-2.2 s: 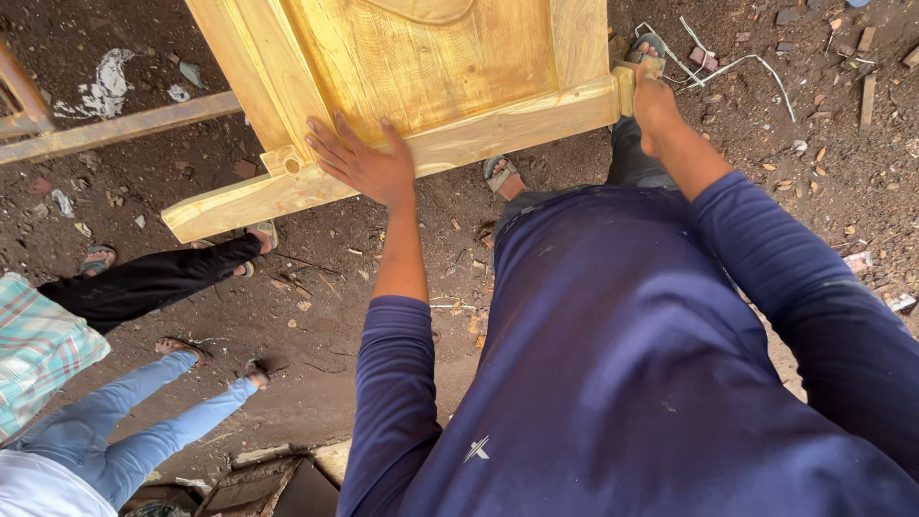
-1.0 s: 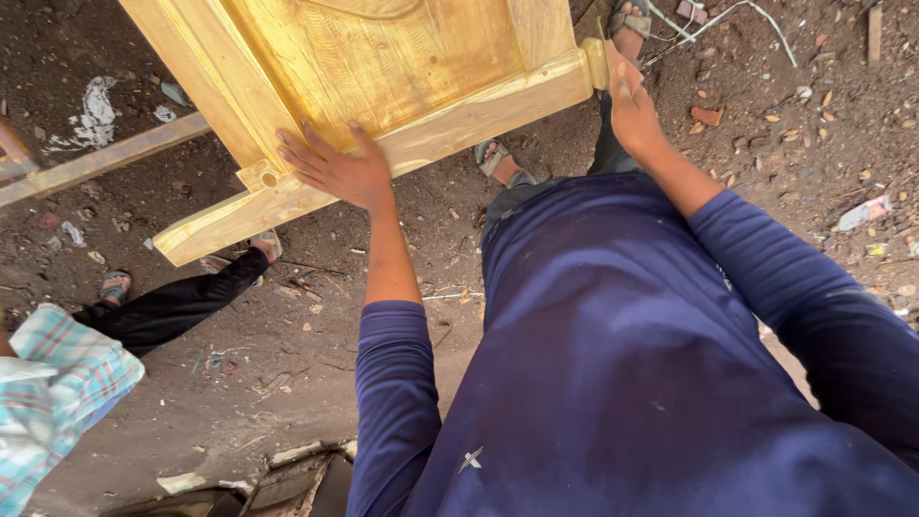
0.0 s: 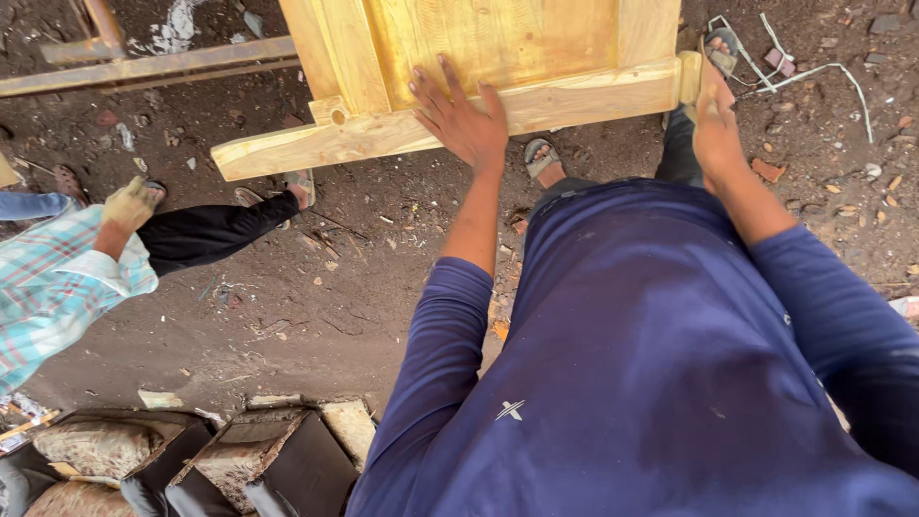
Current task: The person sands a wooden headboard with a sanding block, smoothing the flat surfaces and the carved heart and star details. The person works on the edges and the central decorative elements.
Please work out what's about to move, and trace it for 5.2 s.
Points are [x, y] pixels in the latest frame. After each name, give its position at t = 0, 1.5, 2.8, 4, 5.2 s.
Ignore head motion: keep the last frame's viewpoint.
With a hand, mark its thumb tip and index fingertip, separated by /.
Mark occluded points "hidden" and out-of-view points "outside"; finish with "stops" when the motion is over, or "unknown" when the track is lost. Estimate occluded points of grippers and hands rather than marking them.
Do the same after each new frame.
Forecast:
pink sandpaper piece: [708, 75] [768, 105] outside outside outside
left hand: [478, 85]/[437, 55] [485, 80]/[446, 54] outside outside outside
right hand: [701, 85]/[697, 85] [800, 96]/[765, 80] outside outside outside

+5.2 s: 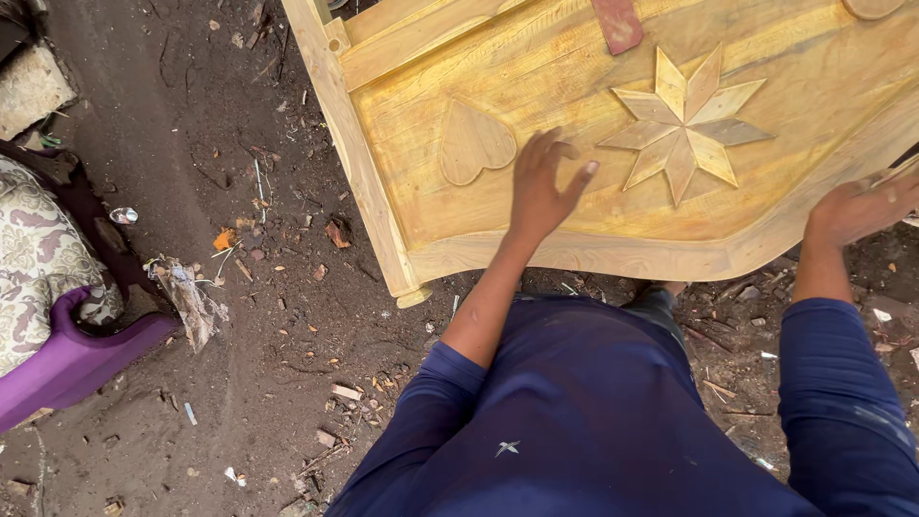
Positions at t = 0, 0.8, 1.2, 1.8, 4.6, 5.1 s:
pink sandpaper piece: [902, 175] [708, 134] [696, 133] [687, 129] hidden hidden
left hand: [597, 170]/[575, 157] [523, 181]/[487, 158] stops
right hand: [858, 157]/outside [687, 169]/[698, 142] [672, 167]/[683, 134] [670, 167]/[671, 138] unknown

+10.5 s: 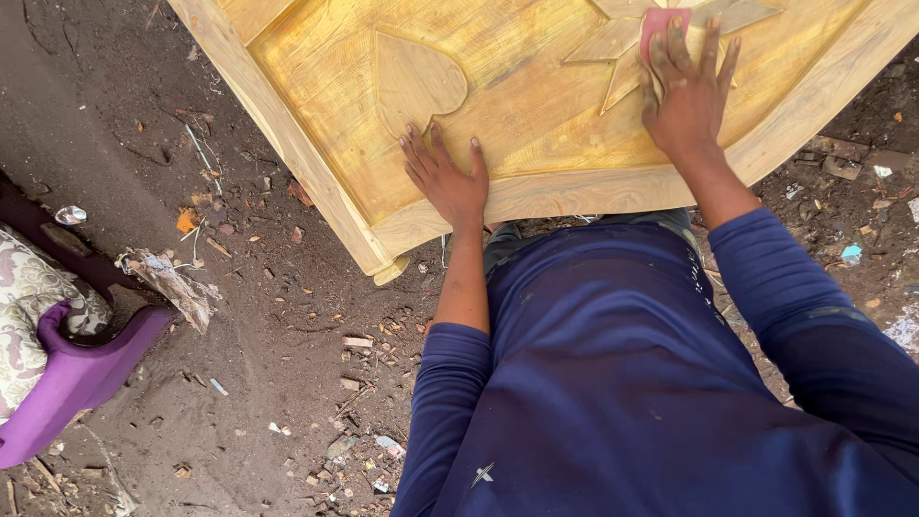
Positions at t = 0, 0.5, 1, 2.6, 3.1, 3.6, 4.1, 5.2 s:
pink sandpaper piece: [663, 32] [637, 29] hidden hidden hidden hidden [722, 27] [722, 37]
right hand: [658, 83]/[661, 47] [634, 77]/[631, 38] [636, 2]/outside unknown

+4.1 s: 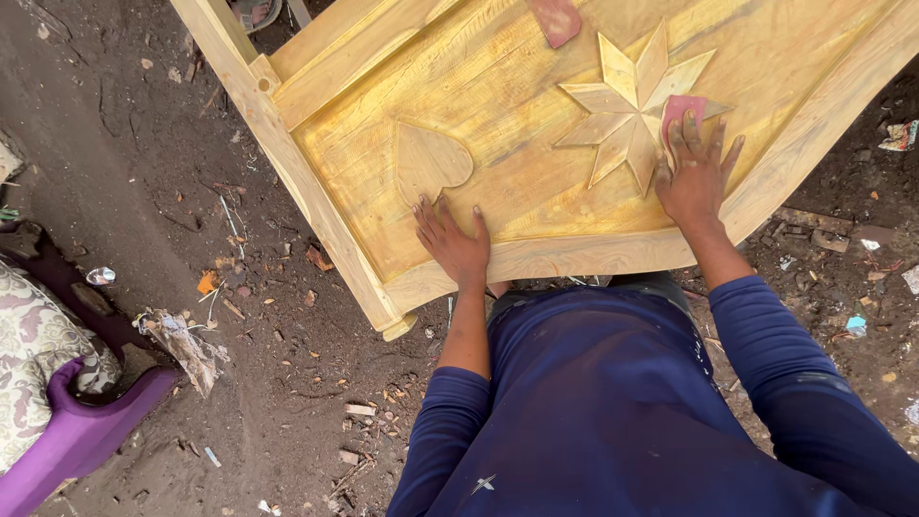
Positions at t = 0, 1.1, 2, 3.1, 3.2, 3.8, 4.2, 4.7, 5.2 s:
pink sandpaper piece: [684, 121] [686, 128] [673, 143] stops
right hand: [660, 158]/[672, 126] [655, 166]/[676, 128] [640, 184]/[661, 145] [631, 181]/[660, 151] [630, 179]/[662, 141] [631, 177]/[656, 137] [633, 178]/[658, 137] [630, 182]/[658, 138] [648, 184]/[659, 142]

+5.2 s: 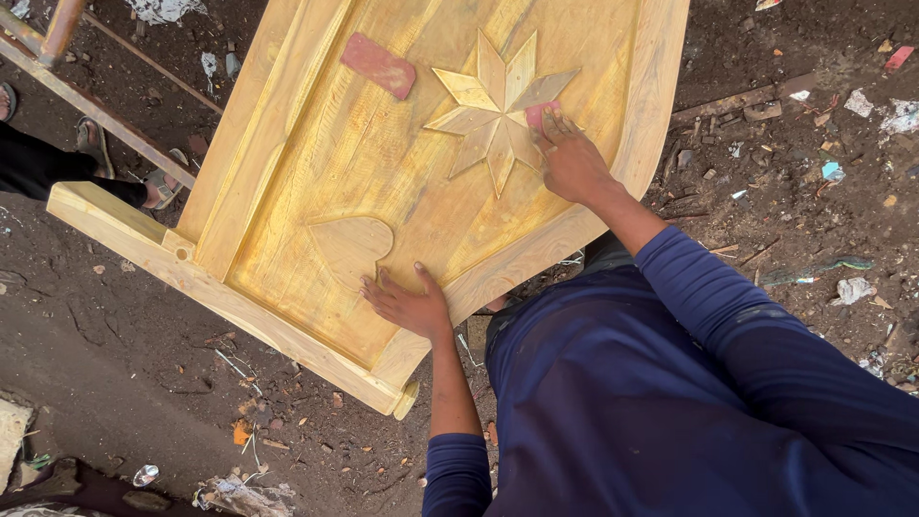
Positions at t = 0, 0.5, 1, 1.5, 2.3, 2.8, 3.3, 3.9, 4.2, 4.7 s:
pink sandpaper piece: [543, 118] [543, 117] [535, 105] [520, 68] [503, 135] [524, 140] [536, 135] [547, 125] [563, 126] [606, 122]
right hand: [548, 163]/[536, 124] [539, 167]/[532, 124] [534, 147]/[524, 112] [505, 119]/[505, 81] [510, 183]/[501, 132] [526, 202]/[512, 153] [578, 182]/[532, 151] [557, 160]/[540, 126] [576, 144]/[578, 109] [625, 149]/[613, 105]

